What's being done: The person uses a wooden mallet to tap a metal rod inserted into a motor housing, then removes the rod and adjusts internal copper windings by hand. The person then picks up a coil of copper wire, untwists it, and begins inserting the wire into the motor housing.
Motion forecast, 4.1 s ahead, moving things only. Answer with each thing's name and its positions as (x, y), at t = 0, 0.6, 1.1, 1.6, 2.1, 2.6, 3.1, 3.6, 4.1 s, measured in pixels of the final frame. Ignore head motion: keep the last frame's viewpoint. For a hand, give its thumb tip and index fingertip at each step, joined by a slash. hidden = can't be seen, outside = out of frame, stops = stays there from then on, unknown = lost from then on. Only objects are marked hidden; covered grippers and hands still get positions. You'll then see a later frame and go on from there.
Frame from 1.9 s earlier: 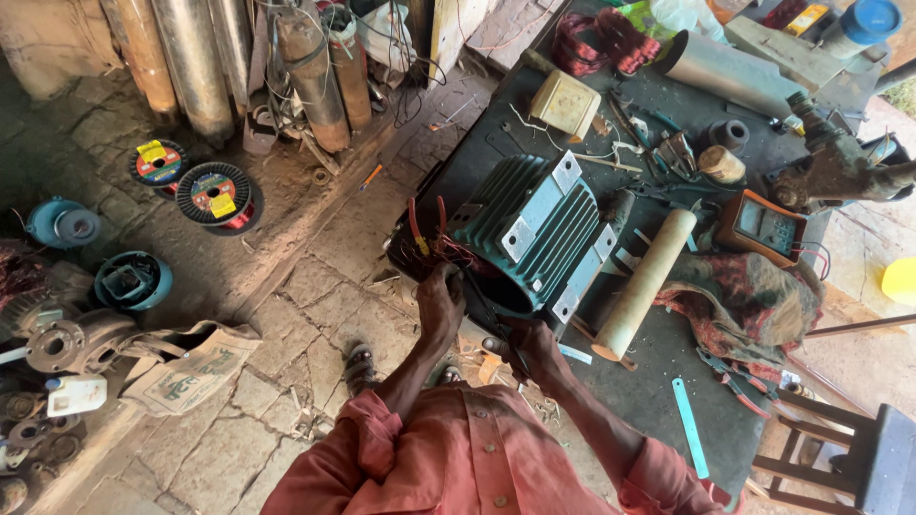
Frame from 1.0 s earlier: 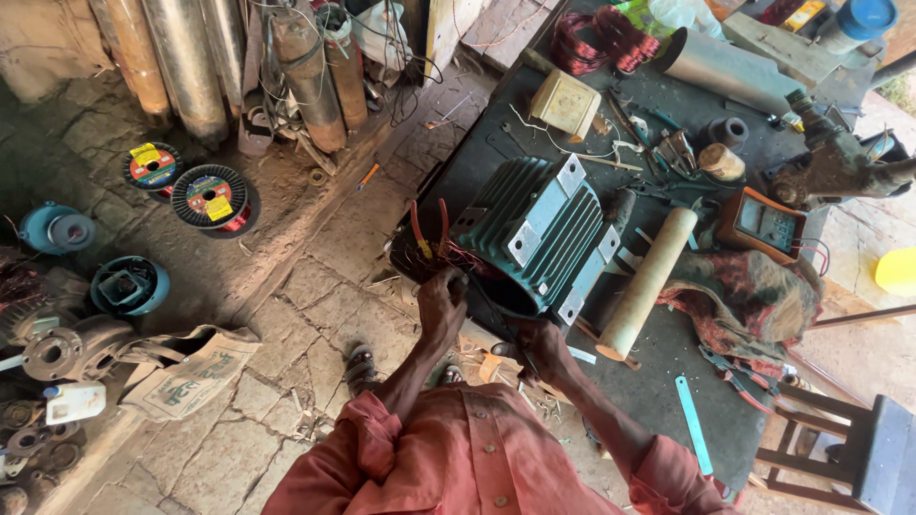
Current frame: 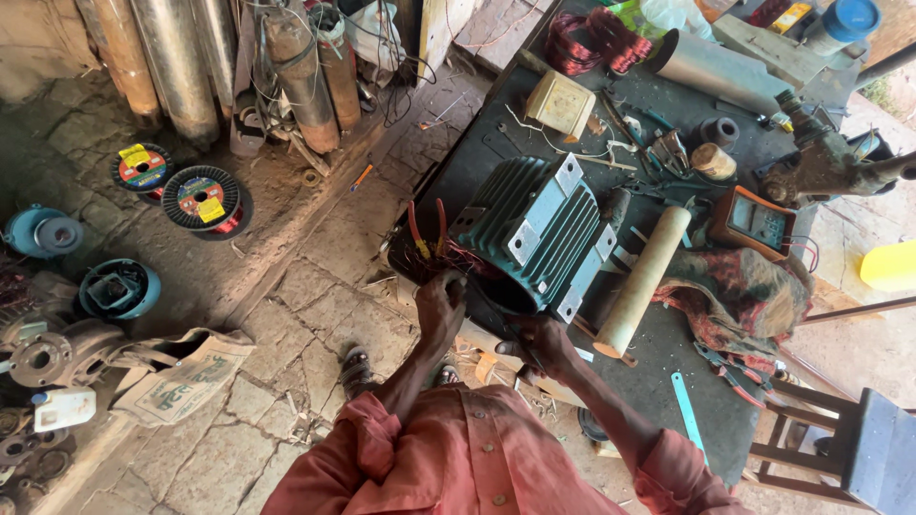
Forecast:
dark-handled scissors: (508, 336) (611, 406) (641, 246) (624, 246) stops
left hand: (462, 275)/(463, 272) (456, 326)/(456, 329) (529, 342)/(529, 345) (553, 283)/(569, 257) (432, 312)/(427, 272) (445, 289)/(437, 279) (433, 303)/(433, 290) (424, 313)/(418, 307) (415, 319)/(414, 312)
right hand: (498, 350)/(506, 316) (620, 449)/(591, 394) (657, 242)/(661, 226) (747, 203)/(736, 208) (482, 326)/(486, 305) (473, 302)/(484, 283) (474, 300)/(486, 274) (453, 295)/(470, 273) (467, 290)/(475, 273)

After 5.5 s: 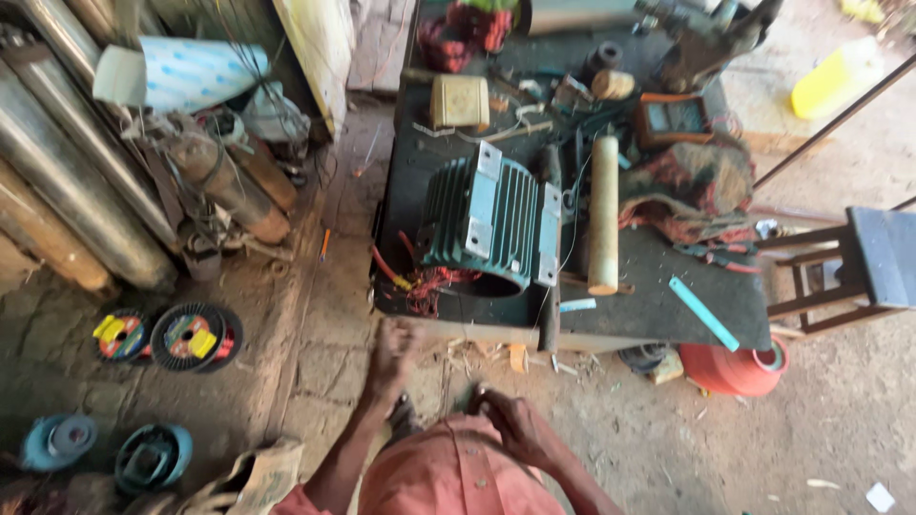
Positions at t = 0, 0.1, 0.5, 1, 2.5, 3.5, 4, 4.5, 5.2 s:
cream cylindrical mallet: (604, 215) (604, 215) (604, 215) (604, 215) (604, 215) (604, 215) (604, 215) (604, 215) (649, 202)
dark thick metal rod: (552, 246) (552, 246) (552, 246) (552, 246) (552, 246) (552, 246) (552, 246) (552, 246) (597, 208)
thin rusty rod: (584, 283) (584, 283) (584, 283) (584, 283) (584, 283) (584, 283) (584, 283) (584, 283) (614, 279)
left hand: (419, 330)/(412, 324) (446, 327)/(434, 312) (449, 335)/(417, 307) (460, 352)/(451, 352) (470, 317)/(470, 329) (456, 340)/(465, 306) (452, 323)/(457, 306) (452, 321)/(448, 315) (454, 326)/(449, 311)
right hand: (484, 414)/(480, 408) (477, 416)/(473, 408) (458, 414)/(454, 406) (437, 318)/(441, 330) (505, 328)/(500, 325) (463, 323)/(455, 316) (468, 327)/(460, 316) (537, 307)/(539, 276) (543, 279)/(547, 251)

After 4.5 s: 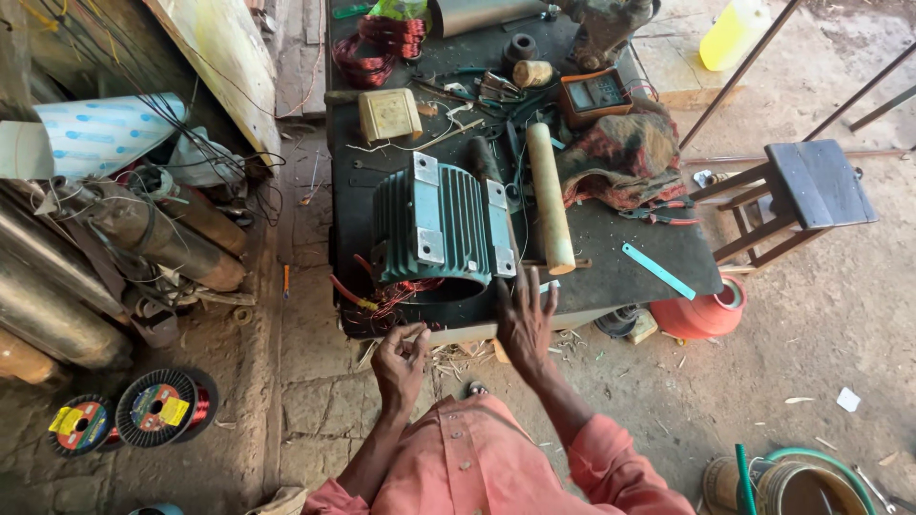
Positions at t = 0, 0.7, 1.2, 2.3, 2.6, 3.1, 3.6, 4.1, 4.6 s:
cream cylindrical mallet: (550, 197) (587, 178) stops
dark thick metal rod: (505, 229) (542, 192) stops
thin rusty rod: (544, 263) (571, 257) (551, 229) (563, 230) stops
left hand: (427, 331)/(422, 325) (429, 335)/(421, 322) (471, 269)/(455, 237) (452, 188)/(432, 157) (419, 195)/(400, 167) (391, 210)/(371, 190) (414, 204)/(382, 180) (417, 192)/(386, 176) (398, 193)/(384, 186)
right hand: (506, 299)/(502, 269) (506, 271)/(504, 242) (545, 229)/(565, 214) (479, 237)/(483, 196) (435, 239)/(446, 193) (446, 226)/(430, 193) (579, 238)/(538, 216) (487, 249)/(491, 227) (508, 233)/(499, 224)

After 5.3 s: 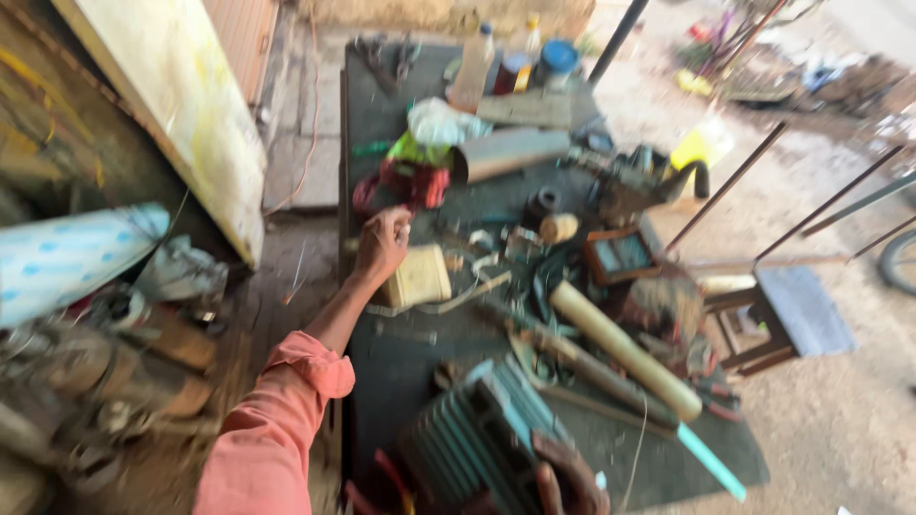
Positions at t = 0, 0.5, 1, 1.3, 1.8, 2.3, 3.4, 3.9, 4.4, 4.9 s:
teal finned motor housing: (479, 443) (494, 426) (503, 413) (496, 416) (494, 465) (504, 466) stops
bundle of copper wire coils: (417, 183) (420, 187) (431, 150) (451, 101) (559, 352) (573, 450) outside outside outside outside
left hand: (410, 221)/(410, 207) (407, 194)/(416, 175) (430, 152)/(425, 134) (450, 113)/(437, 92) (531, 368)/(534, 352) (562, 508)/(587, 500) (604, 512)/(615, 481) (587, 506)/(598, 486) (586, 514)/(601, 498) outside/(590, 511)

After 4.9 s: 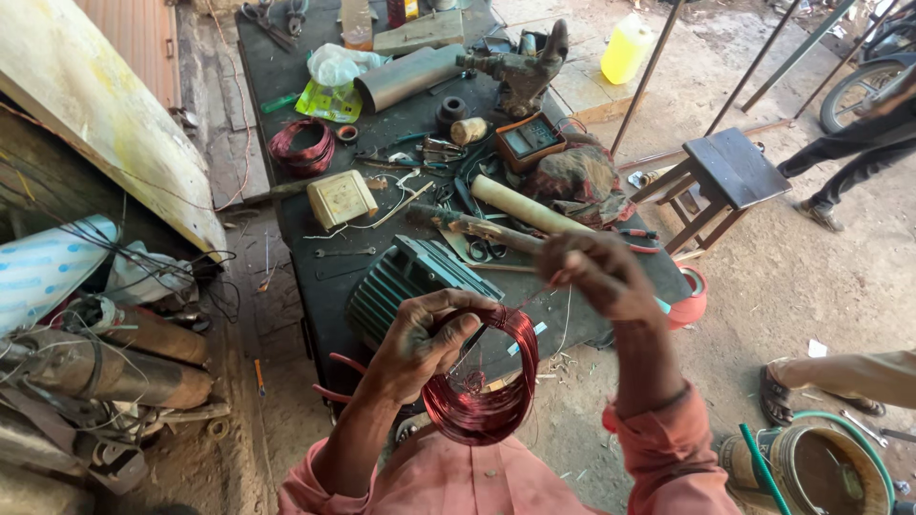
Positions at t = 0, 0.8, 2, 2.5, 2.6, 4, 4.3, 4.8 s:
bundle of copper wire coils: (479, 375) (486, 390) (482, 386) (485, 388) (485, 386) (573, 334) (584, 327) (558, 333)
left hand: (477, 323)/(491, 310) (482, 334)/(498, 322) (481, 332)/(497, 321) (483, 331)/(498, 320) (484, 331)/(499, 320) (560, 320)/(571, 281) (561, 307)/(576, 306) (588, 345)/(576, 344)
right hand: (567, 270)/(563, 287) (541, 308)/(536, 317) (559, 279)/(559, 295) (545, 300)/(560, 307) (549, 301)/(574, 301) (573, 358)/(563, 356) (580, 359)/(570, 343) (546, 379)/(540, 372)

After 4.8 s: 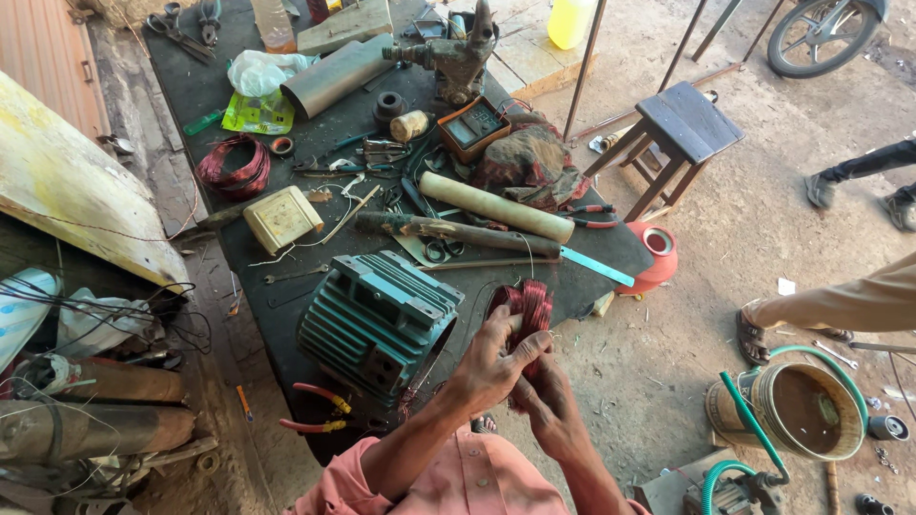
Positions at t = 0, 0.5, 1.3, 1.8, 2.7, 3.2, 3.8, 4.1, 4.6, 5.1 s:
bundle of copper wire coils: (521, 329) (493, 333) (507, 338) (478, 322) (476, 314) (475, 299) (474, 306) (466, 308) stops
left hand: (549, 340)/(540, 338) (498, 324)/(510, 334) (498, 327)/(503, 341) (491, 315)/(491, 331) (475, 302)/(489, 321) (475, 308)/(490, 327) (474, 316)/(487, 337) (457, 316)/(472, 335) (468, 317)/(477, 328) (471, 323)/(480, 330)
right hand: (515, 377)/(510, 369) (510, 369)/(506, 359) (580, 353)/(560, 345) (714, 370)/(675, 359) (749, 301)/(693, 303) (725, 321)/(668, 313) (716, 348)/(653, 335) (743, 342)/(671, 333) (620, 370)/(560, 350) (624, 377)/(567, 351)

